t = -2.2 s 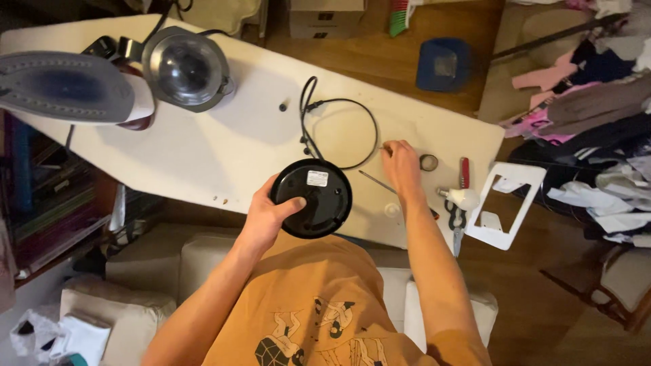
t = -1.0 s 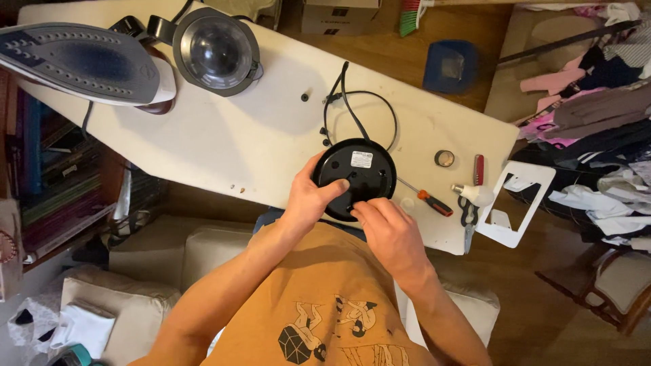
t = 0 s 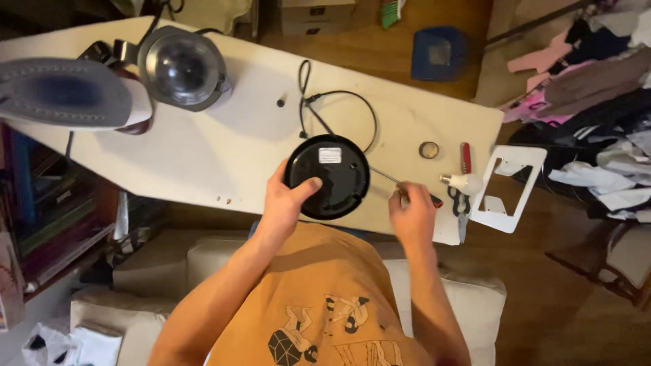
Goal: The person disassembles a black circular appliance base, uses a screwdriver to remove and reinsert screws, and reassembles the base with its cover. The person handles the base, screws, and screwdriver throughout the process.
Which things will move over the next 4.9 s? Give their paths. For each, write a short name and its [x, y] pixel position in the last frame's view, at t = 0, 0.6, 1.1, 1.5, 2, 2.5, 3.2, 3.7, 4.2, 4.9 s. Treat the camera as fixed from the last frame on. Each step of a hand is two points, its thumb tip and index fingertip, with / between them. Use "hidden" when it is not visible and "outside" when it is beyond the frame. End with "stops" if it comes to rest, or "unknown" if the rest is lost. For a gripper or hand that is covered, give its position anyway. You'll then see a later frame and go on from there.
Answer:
black round appliance base with cord: [328, 177] [322, 173] [331, 175] [332, 176] [332, 176] [335, 184] [336, 186] [336, 186] [336, 184] [329, 182]
orange and black screwdriver: [405, 187] [414, 191] [397, 266] [376, 277] [373, 269] [455, 245] [435, 232] [431, 219] [418, 196] [409, 199]
right hand: [399, 192]/[400, 187] [431, 213]/[442, 198] [410, 285]/[414, 268] [397, 298]/[437, 311] [384, 295]/[425, 296] [472, 270]/[538, 266] [444, 253]/[505, 243] [426, 219]/[457, 207] [409, 202]/[480, 189] [409, 218]/[458, 204]

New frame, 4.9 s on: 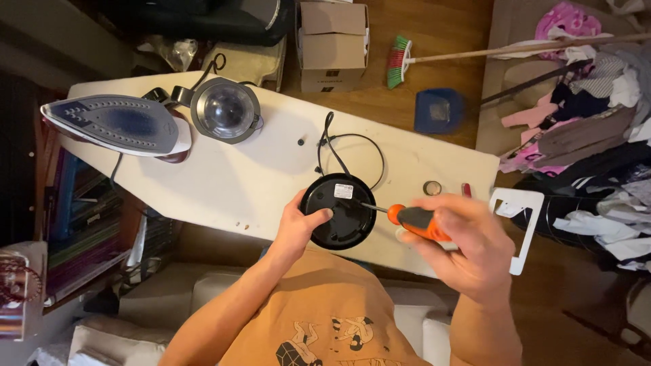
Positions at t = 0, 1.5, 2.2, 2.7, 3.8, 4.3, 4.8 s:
black round appliance base with cord: [339, 211] [338, 215] [339, 217] [340, 218] [317, 230] [323, 230] [313, 224]
orange and black screwdriver: [405, 216] [418, 220] [417, 223] [414, 218] [417, 200] [403, 201] [382, 202]
left hand: [329, 212]/[326, 196] [329, 217]/[325, 199] [330, 218]/[327, 196] [329, 219]/[327, 194] [311, 235]/[304, 206] [314, 233]/[309, 204] [312, 224]/[308, 196]
right hand: [406, 235]/[441, 216] [412, 239]/[460, 212] [406, 244]/[455, 217] [423, 254]/[461, 212] [412, 204]/[420, 186] [392, 185]/[392, 183] [306, 210]/[303, 210]

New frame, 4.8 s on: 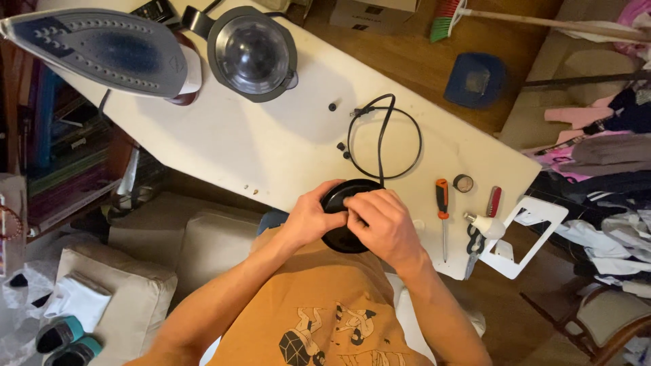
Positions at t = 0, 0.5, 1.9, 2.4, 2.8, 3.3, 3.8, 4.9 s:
black round appliance base with cord: [351, 216] [352, 215] [374, 221] [376, 223] [377, 224] stops
orange and black screwdriver: [444, 216] [444, 216] [515, 275] [465, 261] [462, 272] [453, 267] [459, 262] [454, 252]
left hand: [350, 217]/[347, 182] [353, 217]/[347, 180] [367, 222]/[365, 186] [370, 225]/[369, 188] [371, 225]/[370, 188] stops
right hand: [349, 205]/[347, 205] [359, 198]/[353, 181] [440, 232]/[454, 239] [407, 228]/[414, 231] [409, 233]/[416, 238] [401, 234]/[408, 239] [402, 230]/[410, 235] [404, 226]/[413, 231]

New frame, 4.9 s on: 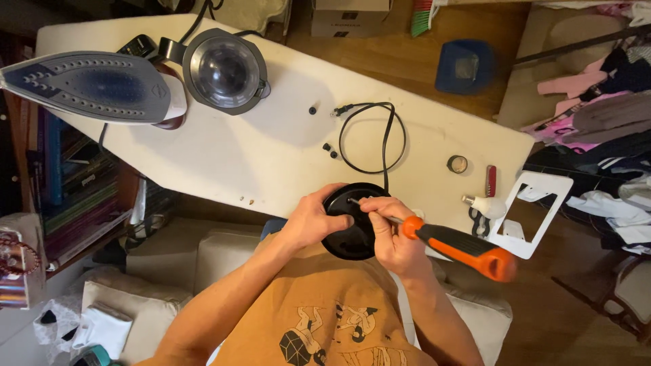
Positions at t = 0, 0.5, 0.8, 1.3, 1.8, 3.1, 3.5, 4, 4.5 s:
orange and black screwdriver: [423, 232] [444, 231] [422, 223] [452, 226] [434, 234] [433, 232] [441, 237] [439, 229] [439, 231]
right hand: [373, 213]/[381, 215] [385, 212]/[383, 212] [371, 208]/[376, 208] [388, 210]/[394, 212] [382, 215]/[387, 217] stops

